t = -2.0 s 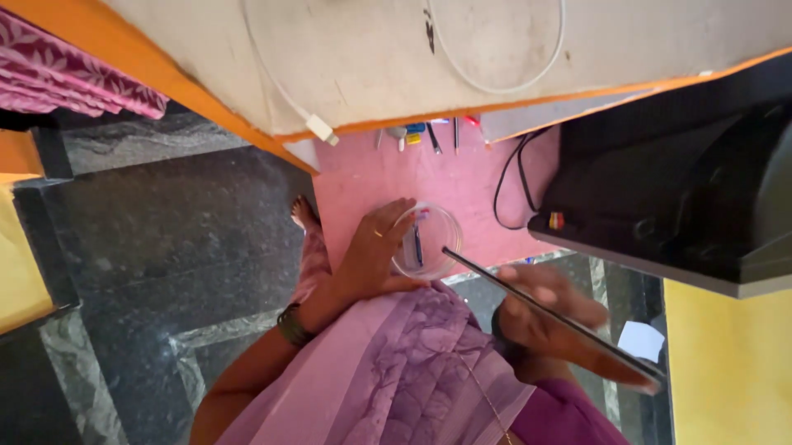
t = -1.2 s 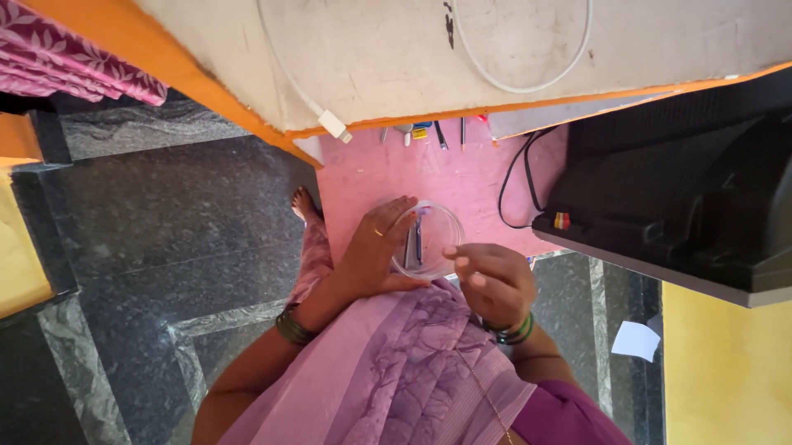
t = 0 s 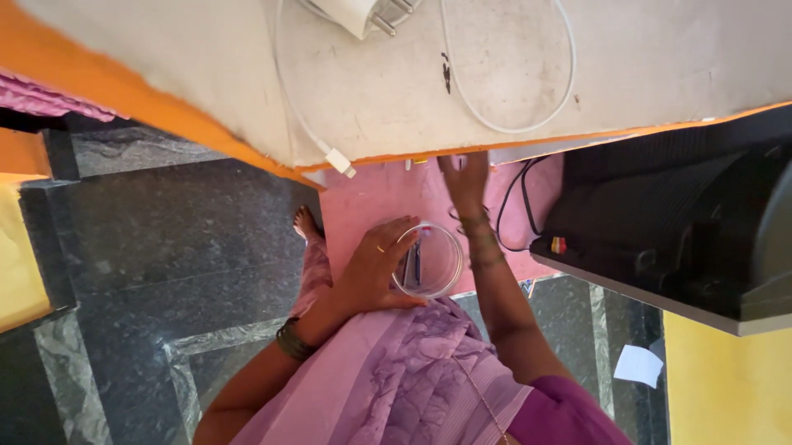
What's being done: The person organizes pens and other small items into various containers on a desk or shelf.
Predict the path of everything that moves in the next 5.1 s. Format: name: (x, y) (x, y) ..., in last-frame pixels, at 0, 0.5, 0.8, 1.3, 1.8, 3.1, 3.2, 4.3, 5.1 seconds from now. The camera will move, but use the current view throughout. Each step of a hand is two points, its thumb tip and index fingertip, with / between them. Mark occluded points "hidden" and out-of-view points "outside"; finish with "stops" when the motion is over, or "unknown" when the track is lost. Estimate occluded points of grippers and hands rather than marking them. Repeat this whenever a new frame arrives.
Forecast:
dark grey pen: (461, 148) (461, 148) (461, 148) (461, 148) (461, 148) (461, 148) (461, 148) (473, 233) hidden
left hand: (427, 304)/(417, 230) (430, 295)/(419, 224) (428, 296)/(416, 225) (424, 307)/(419, 237) (426, 305)/(418, 234) (427, 302)/(416, 234) (427, 302)/(416, 234) (424, 279)/(409, 225) (425, 279)/(406, 226)
right hand: (442, 152)/(459, 132) (447, 250)/(458, 232) (451, 285)/(462, 249) (430, 131)/(434, 125) (424, 123)/(428, 113) (496, 323)/(524, 328) (511, 266)/(520, 267) (495, 243)/(498, 243) (465, 177)/(461, 173)

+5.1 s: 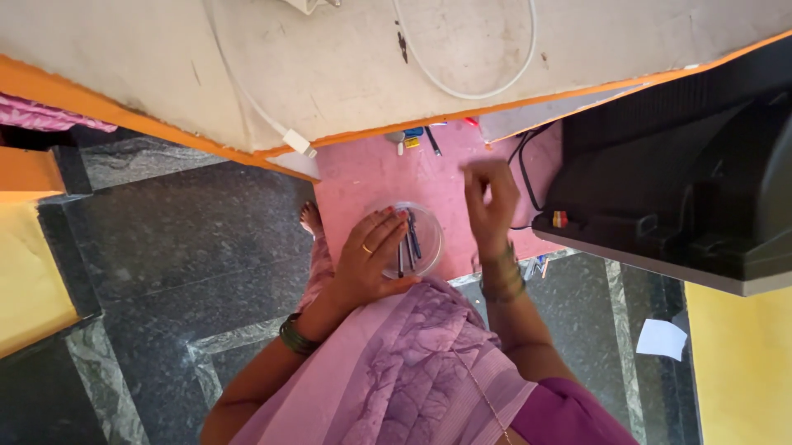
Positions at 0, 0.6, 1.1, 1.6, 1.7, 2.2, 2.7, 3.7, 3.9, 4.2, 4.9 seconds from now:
black pen with silver tip: (432, 141) (429, 149) (480, 232) hidden hidden hidden hidden hidden hidden hidden hidden
blue and yellow sharpeners: (412, 137) (412, 137) (412, 137) (412, 137) (412, 137) (419, 140) (446, 158) (423, 221) stops
right hand: (464, 174)/(460, 170) (433, 160)/(439, 158) (494, 232)/(501, 229) (491, 191)/(491, 193) (465, 148)/(465, 150) (417, 157)/(419, 136) (437, 169)/(456, 151) (427, 156)/(435, 163) (410, 143)/(410, 129) (418, 134)/(415, 123) (466, 283)/(485, 269)

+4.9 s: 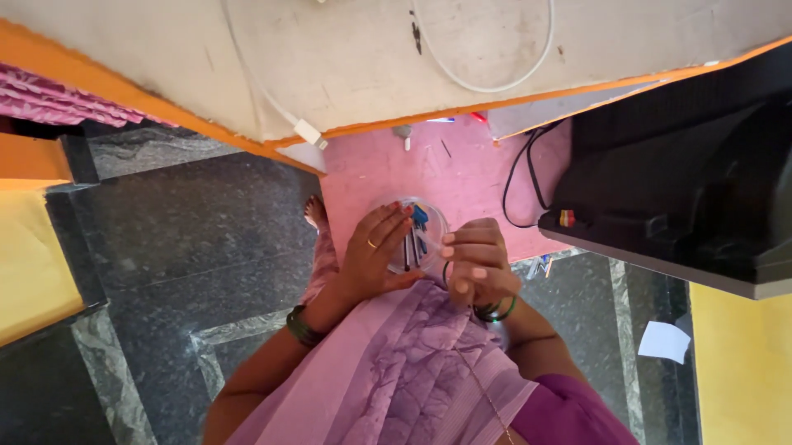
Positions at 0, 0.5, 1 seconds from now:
right hand: (462, 285)/(481, 270) (469, 139)/(469, 138) (446, 107)/(450, 93)

